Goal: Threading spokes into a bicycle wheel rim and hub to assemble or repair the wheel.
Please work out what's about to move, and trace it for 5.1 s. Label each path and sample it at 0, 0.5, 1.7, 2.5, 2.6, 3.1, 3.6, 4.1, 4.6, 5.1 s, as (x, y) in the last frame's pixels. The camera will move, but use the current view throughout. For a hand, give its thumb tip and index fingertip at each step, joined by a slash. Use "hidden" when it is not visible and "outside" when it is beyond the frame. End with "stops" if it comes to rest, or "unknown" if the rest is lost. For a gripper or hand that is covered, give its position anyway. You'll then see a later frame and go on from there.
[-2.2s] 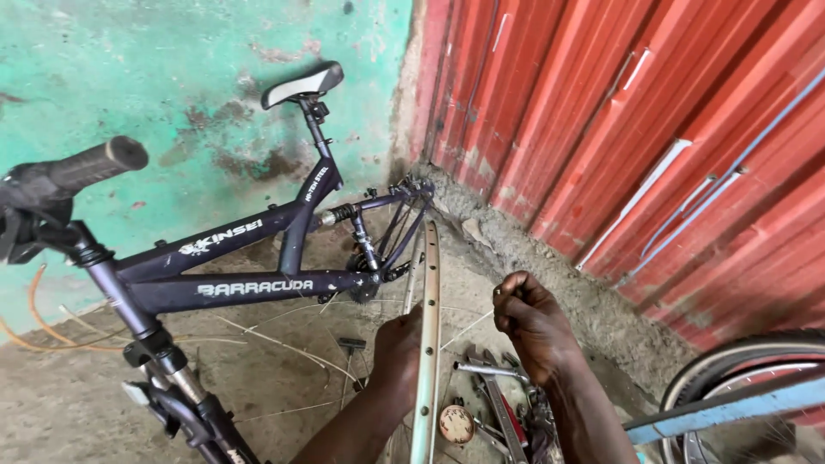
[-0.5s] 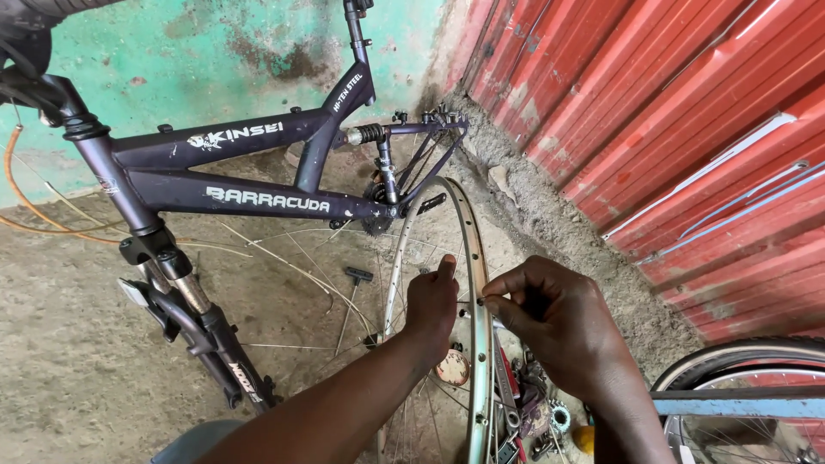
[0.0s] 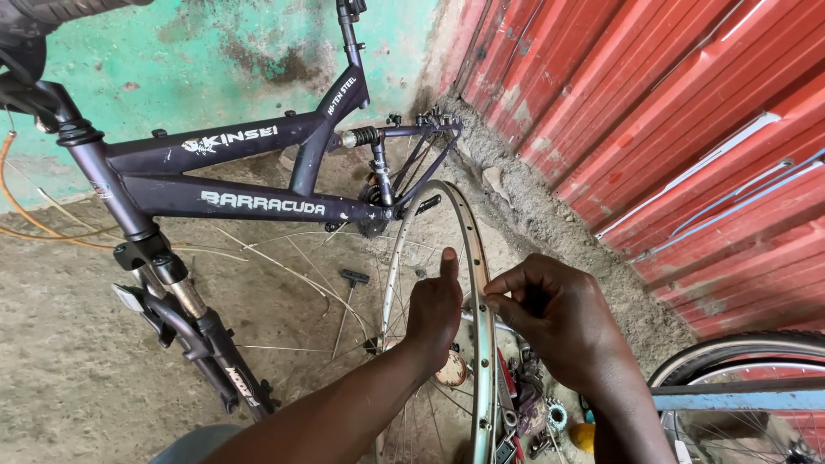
left hand: (444, 251)/(444, 308) (423, 254)/(450, 304) (441, 260)/(465, 309) (443, 260)/(466, 310) (447, 260)/(462, 311) (447, 260)/(459, 312) (449, 262)/(462, 312) (450, 262)/(460, 314) (451, 262)/(469, 311) (475, 268)/(465, 321)
right hand: (492, 307)/(497, 308) (489, 313)/(493, 314) (499, 307)/(498, 305) (503, 313)/(496, 307) (504, 314)/(496, 307) (503, 314)/(499, 309) (502, 324)/(498, 317) (500, 313)/(505, 321) (496, 329)/(495, 314) (510, 319)/(511, 322)

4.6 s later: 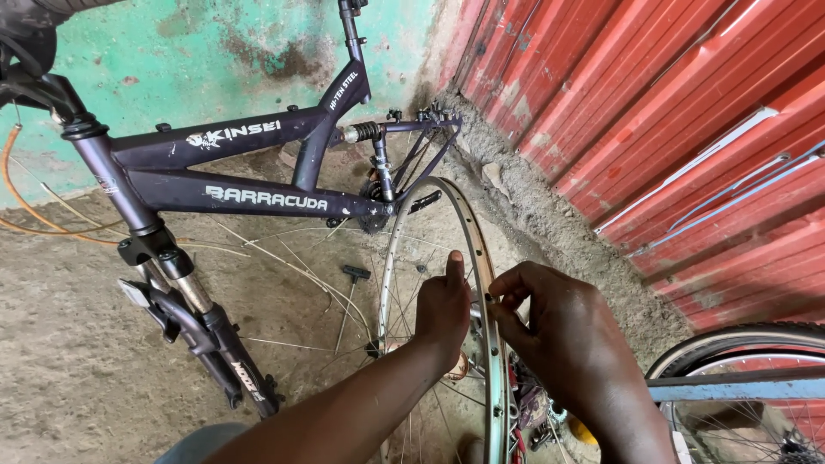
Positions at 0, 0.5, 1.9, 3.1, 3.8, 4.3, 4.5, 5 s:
left hand: (451, 256)/(469, 304) (475, 261)/(465, 314) (481, 266)/(474, 312) (478, 270)/(473, 314) stops
right hand: (497, 321)/(496, 306) (510, 311)/(512, 314) (515, 312)/(513, 312) (513, 314)/(512, 317) (511, 314)/(511, 314) (511, 314)/(511, 313) (506, 309)/(512, 314) (506, 316)/(510, 313)

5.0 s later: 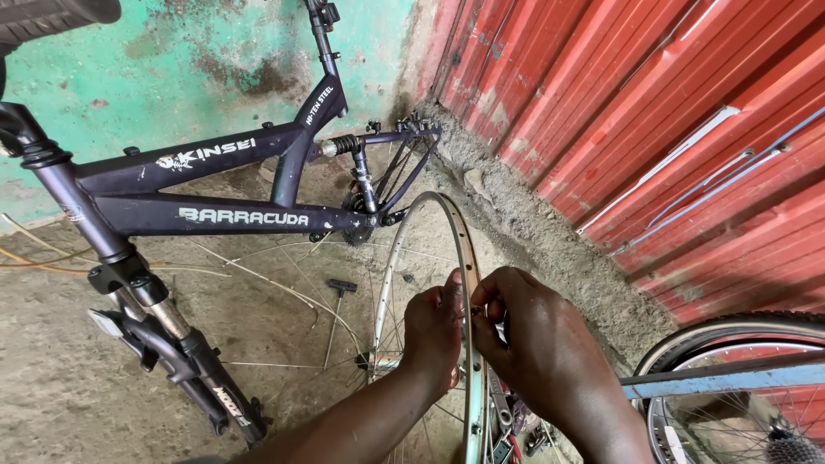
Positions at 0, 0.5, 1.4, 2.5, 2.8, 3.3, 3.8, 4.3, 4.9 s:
silver spoked bicycle wheel rim: (436, 330) (436, 334) (438, 329) (437, 330) (437, 332) (437, 331) (446, 334) (454, 335) (449, 327)
left hand: (453, 275)/(457, 316) (454, 277)/(455, 320) (461, 293)/(468, 318) (454, 283)/(462, 319) (455, 282)/(463, 321) (452, 295)/(463, 319) (470, 300)/(477, 324) (476, 318)/(487, 329) (473, 328)/(489, 327)
right hand: (484, 323)/(488, 319) (482, 325)/(486, 322) (478, 265)/(475, 274) (485, 325)/(492, 331) (485, 323)/(492, 330) (475, 324)/(487, 307) (476, 273)/(481, 307) (481, 277)/(495, 309) (482, 319)/(488, 314)

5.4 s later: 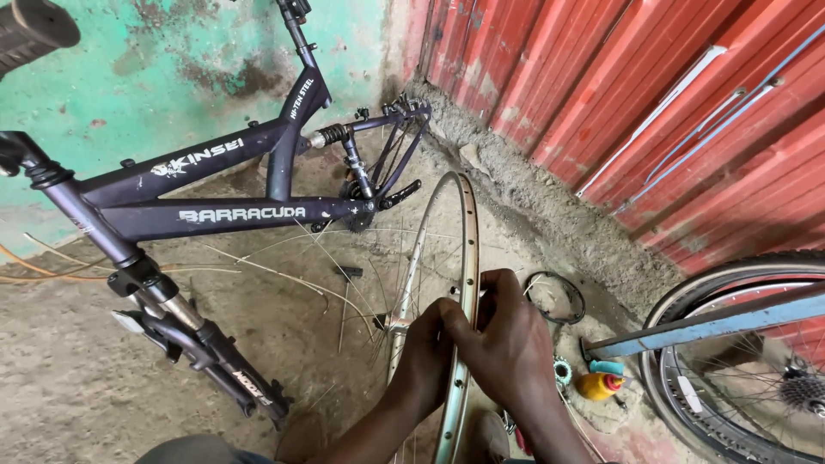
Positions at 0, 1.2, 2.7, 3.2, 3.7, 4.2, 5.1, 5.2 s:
silver spoked bicycle wheel rim: (438, 316) (453, 312) (444, 318) (447, 332) stops
left hand: (457, 318)/(464, 334) (474, 331)/(482, 340) (453, 312)/(465, 336) (451, 312)/(436, 340) (452, 311)/(449, 338) (439, 286)/(449, 334) (442, 283)/(455, 330) (443, 282)/(457, 330)
right hand: (449, 307)/(486, 292) (478, 326)/(503, 305) (455, 332)/(465, 316) (524, 288)/(506, 278) (511, 280)/(499, 278) (475, 289)/(471, 286) (470, 282)/(472, 282) (468, 282)/(472, 281)

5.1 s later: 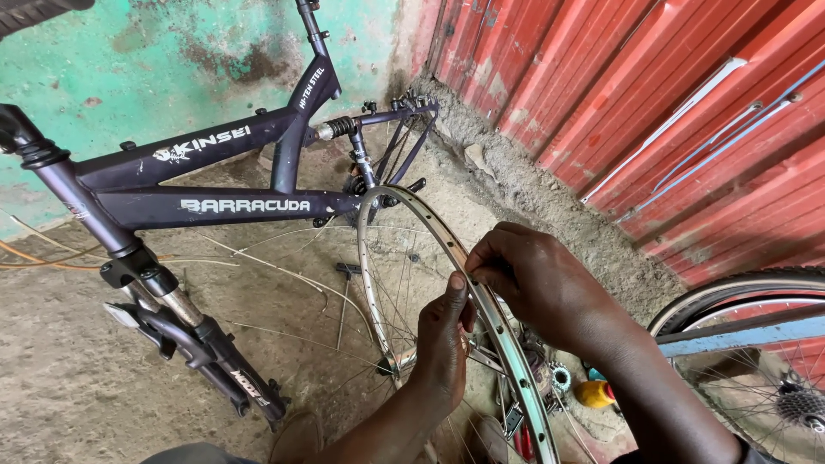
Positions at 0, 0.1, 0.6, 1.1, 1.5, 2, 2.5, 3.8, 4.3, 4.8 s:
left hand: (447, 281)/(457, 328) (448, 279)/(460, 328) (449, 281)/(459, 329) (449, 282)/(460, 330) (453, 283)/(462, 333) (462, 286)/(468, 334) (460, 284)/(465, 334) (467, 293)/(457, 332) stops
right hand: (478, 281)/(480, 280) (477, 280)/(481, 280) (480, 283)/(485, 283) (492, 287)/(485, 283) (481, 282)/(486, 283) (488, 297)/(478, 289) (479, 293)/(485, 286) (489, 292)/(488, 295) (488, 294)/(483, 285) (480, 291)/(497, 292)

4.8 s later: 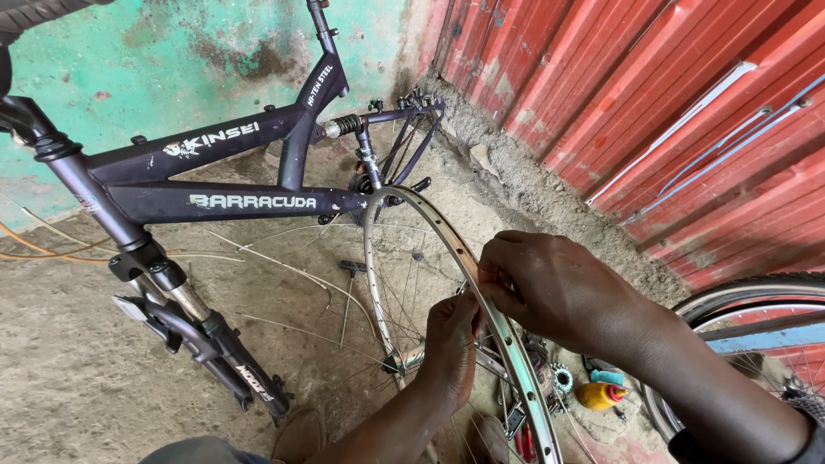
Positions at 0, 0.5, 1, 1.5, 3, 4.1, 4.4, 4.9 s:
silver spoked bicycle wheel rim: (458, 327) (458, 329) (458, 330) (458, 330) (449, 293) stops
left hand: (476, 290)/(469, 332) (482, 290)/(467, 333) (479, 289)/(476, 330) (477, 286)/(475, 327) (420, 231)/(467, 254) (333, 91)/(337, 69) (409, 191)/(429, 200) (451, 247)/(452, 286)
right hand: (486, 291)/(504, 293) (486, 295)/(510, 291) (501, 298)/(501, 295) (496, 302)/(500, 292) (483, 265)/(478, 257) (472, 263)/(471, 258) stops

